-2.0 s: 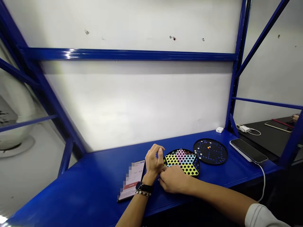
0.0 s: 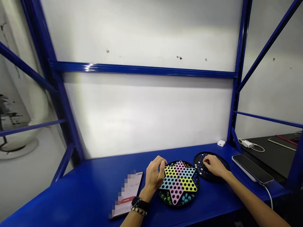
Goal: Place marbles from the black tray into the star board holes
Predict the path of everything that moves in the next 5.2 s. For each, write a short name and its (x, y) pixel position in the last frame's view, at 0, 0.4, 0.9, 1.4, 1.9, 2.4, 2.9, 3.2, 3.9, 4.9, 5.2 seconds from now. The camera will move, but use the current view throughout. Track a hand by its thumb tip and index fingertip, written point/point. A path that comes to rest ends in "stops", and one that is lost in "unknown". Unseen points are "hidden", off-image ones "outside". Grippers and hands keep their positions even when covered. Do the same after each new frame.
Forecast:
round black tray with printed back: (212, 166) (212, 166) (211, 167) (209, 157) (177, 182) (177, 185) (177, 183) (177, 183) (177, 178) (213, 162) (213, 162)
left hand: (163, 160)/(167, 166) (162, 160)/(166, 167) (167, 161)/(169, 167) (165, 160)/(168, 164) (162, 160)/(163, 158) (171, 173)/(170, 163) (170, 174)/(171, 163) (170, 173)/(171, 164) (164, 165)/(164, 163) (169, 169)/(171, 169) (169, 170)/(171, 169)
right hand: (205, 162)/(202, 165) (164, 193)/(163, 195) (210, 186)/(206, 179) (222, 152)/(220, 155) (185, 157)/(184, 161) (173, 171)/(172, 160) (173, 169)/(174, 160) (174, 169)/(174, 160) (181, 160)/(185, 162) (201, 165)/(201, 166) (185, 168)/(184, 165)

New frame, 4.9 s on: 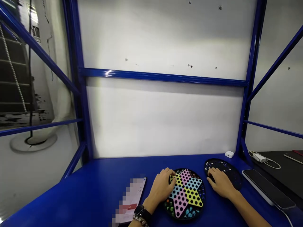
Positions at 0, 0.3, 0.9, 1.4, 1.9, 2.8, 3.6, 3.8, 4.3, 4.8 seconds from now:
right hand: (208, 177)/(208, 178) (191, 179)/(190, 175) (189, 173)/(192, 174) (189, 172)/(191, 174) (192, 172)/(196, 181) (207, 166)/(208, 171) (192, 174)/(193, 177) (192, 174)/(193, 179) (193, 170)/(199, 181) (200, 172)/(200, 167)

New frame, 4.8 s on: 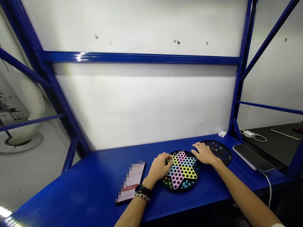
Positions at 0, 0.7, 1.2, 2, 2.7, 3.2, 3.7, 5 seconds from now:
right hand: (193, 152)/(193, 148) (193, 176)/(193, 169) (191, 166)/(195, 163) (193, 162)/(195, 167) (199, 151)/(201, 158) (195, 156)/(197, 157) (192, 163)/(195, 168) (195, 162)/(195, 162)

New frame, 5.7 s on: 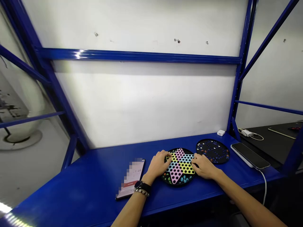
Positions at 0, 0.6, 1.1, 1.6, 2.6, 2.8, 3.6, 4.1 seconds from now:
round black star checkers board: (178, 166) (178, 166) (178, 166) (177, 165) (180, 159) stops
right hand: (192, 163)/(195, 169) (198, 150)/(199, 158) (194, 156)/(195, 155) (189, 170)/(189, 169) (188, 165)/(194, 163) (187, 167)/(192, 166) (187, 163)/(189, 167) (187, 162)/(189, 166)

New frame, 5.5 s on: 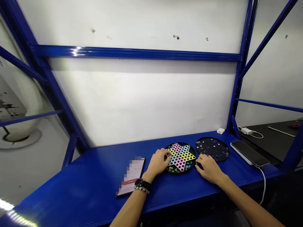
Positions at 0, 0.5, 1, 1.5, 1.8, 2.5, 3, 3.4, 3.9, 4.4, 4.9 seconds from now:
right hand: (197, 164)/(195, 164) (203, 151)/(202, 149) (191, 163)/(194, 165) (191, 163)/(193, 166) (200, 149)/(201, 151) (186, 165)/(188, 164) (185, 164)/(186, 164) (185, 164)/(186, 165) (182, 166)/(185, 170) (179, 169)/(185, 172) (179, 170)/(185, 175)

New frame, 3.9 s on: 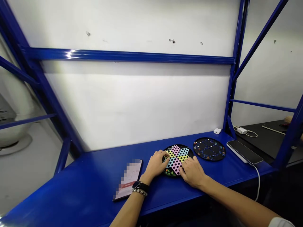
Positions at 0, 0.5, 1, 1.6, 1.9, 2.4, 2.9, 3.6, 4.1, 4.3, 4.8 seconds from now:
left hand: (168, 158)/(169, 158) (168, 158)/(169, 158) (168, 158)/(169, 158) (168, 157)/(169, 158) (168, 158)/(169, 158) (168, 158)/(169, 158) (168, 158)/(169, 158) (168, 158)/(169, 158) (168, 157)/(169, 158) (166, 156)/(168, 154) (171, 150)/(175, 146)
right hand: (180, 167)/(183, 171) (177, 170)/(183, 173) (177, 171)/(183, 176) (180, 167)/(182, 171) (201, 149)/(201, 151) (185, 169)/(185, 170) (181, 175)/(182, 176) (180, 175)/(181, 174) (183, 166)/(184, 168) (201, 149)/(201, 150) (207, 153)/(208, 148)

